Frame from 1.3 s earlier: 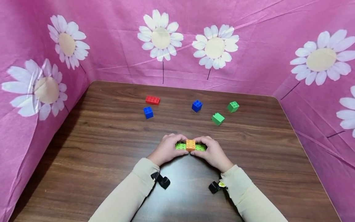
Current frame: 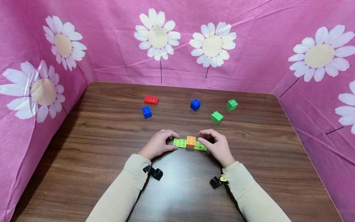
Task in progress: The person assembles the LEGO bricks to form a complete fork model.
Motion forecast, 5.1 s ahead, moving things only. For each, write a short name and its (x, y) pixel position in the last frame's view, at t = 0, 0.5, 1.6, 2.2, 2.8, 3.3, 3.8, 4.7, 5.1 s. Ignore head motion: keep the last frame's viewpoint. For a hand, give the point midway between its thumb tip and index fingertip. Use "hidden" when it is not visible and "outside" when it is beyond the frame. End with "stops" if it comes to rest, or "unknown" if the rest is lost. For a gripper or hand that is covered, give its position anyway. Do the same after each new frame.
green square LEGO brick: (217, 117) (217, 117) (216, 117) (217, 117) (217, 119) (212, 127) (209, 133) (204, 140) (204, 142)
right hand: (204, 137) (213, 128) (224, 115) (222, 117) (223, 121) (217, 129) (214, 137) (209, 143) (210, 145)

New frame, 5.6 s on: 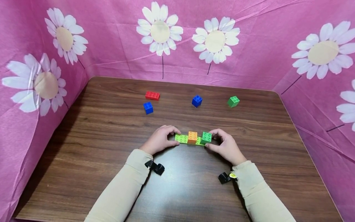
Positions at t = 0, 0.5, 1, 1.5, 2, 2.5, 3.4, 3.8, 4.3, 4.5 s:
right hand: (211, 141) (210, 142) (208, 142) (207, 142) (207, 143) (214, 131) (228, 121) (233, 117) (239, 111) (240, 109)

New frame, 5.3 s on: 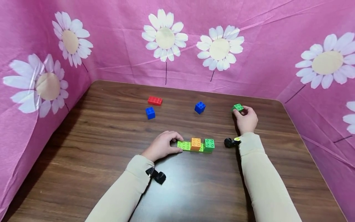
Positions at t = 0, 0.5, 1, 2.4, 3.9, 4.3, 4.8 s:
green square LEGO brick: (238, 109) (236, 114) (225, 118) (185, 138) (182, 141) stops
right hand: (244, 107) (242, 113) (231, 117) (189, 141) (185, 143) stops

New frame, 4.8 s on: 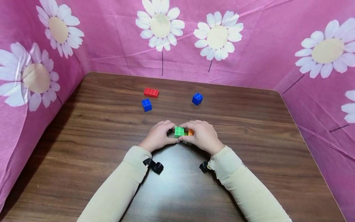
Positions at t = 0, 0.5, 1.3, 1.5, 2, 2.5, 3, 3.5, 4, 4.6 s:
right hand: (182, 134) (188, 131) (205, 117) (205, 117) (205, 116) (206, 116) (206, 121) (208, 134) stops

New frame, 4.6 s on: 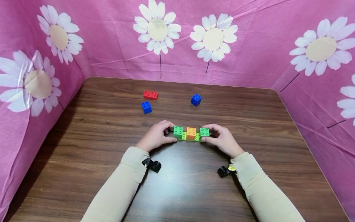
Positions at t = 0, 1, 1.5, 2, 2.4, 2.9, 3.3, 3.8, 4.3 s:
left hand: (179, 136) (168, 127) (158, 123) (148, 119) (143, 117) (139, 113) (139, 111) (139, 103) (141, 97)

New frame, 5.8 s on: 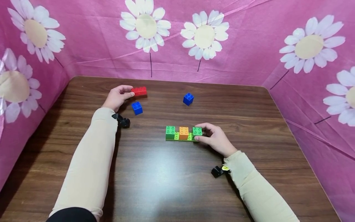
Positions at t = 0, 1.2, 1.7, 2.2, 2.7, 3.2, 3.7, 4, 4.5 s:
lime green LEGO plate with orange brick: (184, 135) (189, 130) (195, 128) (191, 125) (187, 124) (186, 126) stops
green square LEGO brick: (197, 133) (204, 127) (211, 126) (209, 123) (206, 122) (204, 123) (206, 123) (204, 123) (202, 125)
green square LEGO brick: (171, 132) (175, 125) (180, 123) (175, 120) (170, 118) (170, 120) (171, 120) stops
red rectangular LEGO brick: (139, 91) (152, 98) (164, 116) (176, 130) (181, 135) (181, 139) stops
left hand: (135, 89) (147, 97) (162, 116) (173, 128) (178, 136) (178, 139) (178, 138) (175, 129) (171, 124)
right hand: (198, 134) (206, 128) (213, 126) (210, 124) (207, 123) (206, 123) (207, 124) (206, 124) (203, 125)

